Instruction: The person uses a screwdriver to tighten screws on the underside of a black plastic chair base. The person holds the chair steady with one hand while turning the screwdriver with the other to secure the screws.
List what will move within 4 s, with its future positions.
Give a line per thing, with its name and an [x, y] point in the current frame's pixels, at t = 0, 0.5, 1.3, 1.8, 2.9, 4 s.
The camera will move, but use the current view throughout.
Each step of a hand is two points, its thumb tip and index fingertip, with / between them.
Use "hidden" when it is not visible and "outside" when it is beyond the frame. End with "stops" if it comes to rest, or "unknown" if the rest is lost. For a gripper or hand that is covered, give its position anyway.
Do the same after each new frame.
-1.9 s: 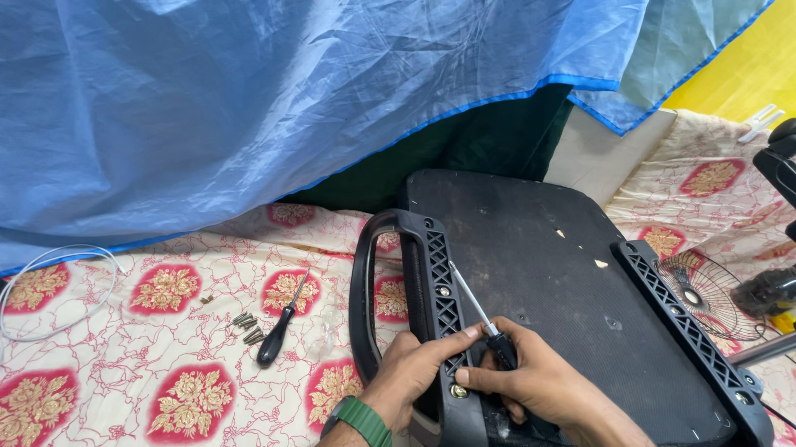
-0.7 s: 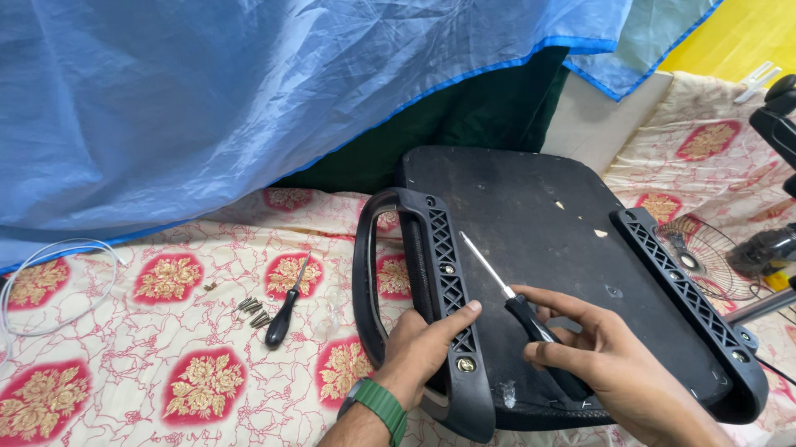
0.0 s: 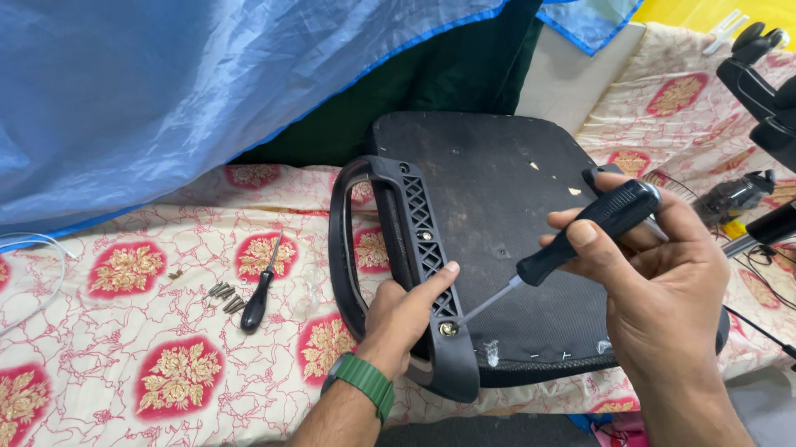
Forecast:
large black-handled screwdriver: [560, 251] [541, 255] [529, 257] [522, 254] [508, 253] [505, 259]
left hand: [453, 269]/[447, 295] [450, 270]/[437, 304] [449, 265]/[427, 298] [447, 265]/[429, 297] [444, 263]/[421, 301] [444, 264]/[422, 303]
right hand: [582, 228]/[604, 186] [547, 243]/[591, 185] [530, 245]/[571, 185] [520, 239]/[559, 179] [538, 239]/[553, 163] [521, 207]/[534, 166]

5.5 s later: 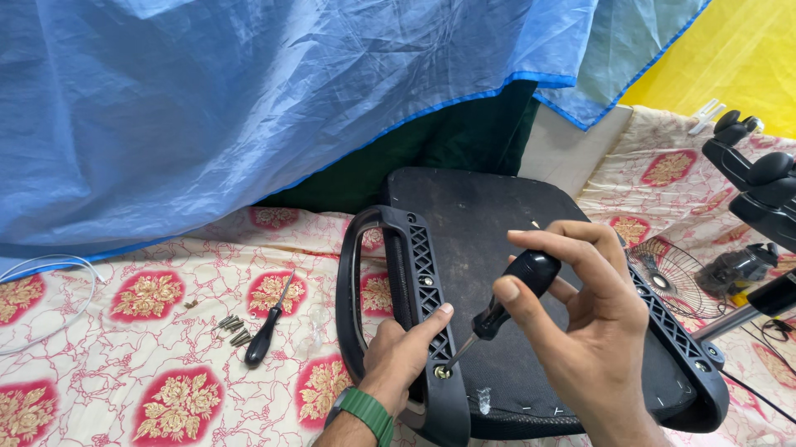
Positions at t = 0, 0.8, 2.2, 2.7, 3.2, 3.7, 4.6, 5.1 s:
left hand: [444, 308]/[420, 346] [446, 309]/[420, 346] [450, 312]/[427, 348] [447, 311]/[427, 345] [451, 312]/[429, 348] [446, 313]/[435, 349] [445, 307]/[423, 343] [449, 312]/[433, 348]
right hand: [505, 282]/[519, 234] [509, 275]/[521, 233] [579, 274]/[554, 243] [536, 275]/[525, 234] [506, 290]/[520, 247] [496, 280]/[513, 240] [503, 277]/[520, 246] [504, 261]/[531, 240]

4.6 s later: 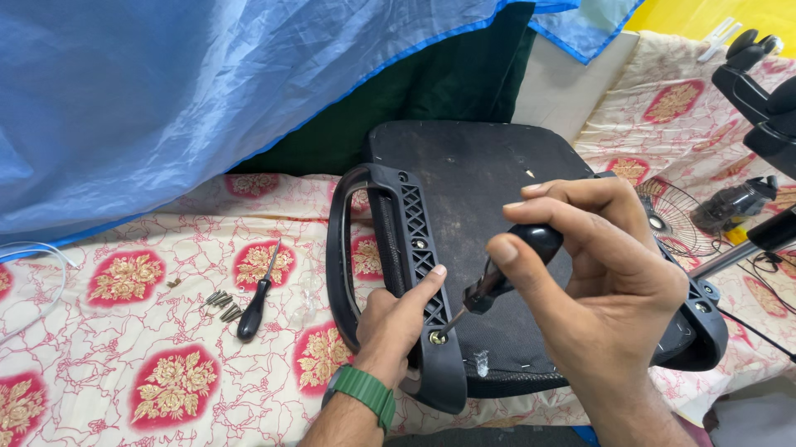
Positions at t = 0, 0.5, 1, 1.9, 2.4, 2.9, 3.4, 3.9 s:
right hand: [500, 242]/[519, 204] [500, 222]/[532, 196] [499, 253]/[537, 229] [546, 226]/[525, 210] [538, 241]/[523, 217] [519, 244]/[540, 212] [505, 248]/[520, 222] [497, 247]/[501, 222]

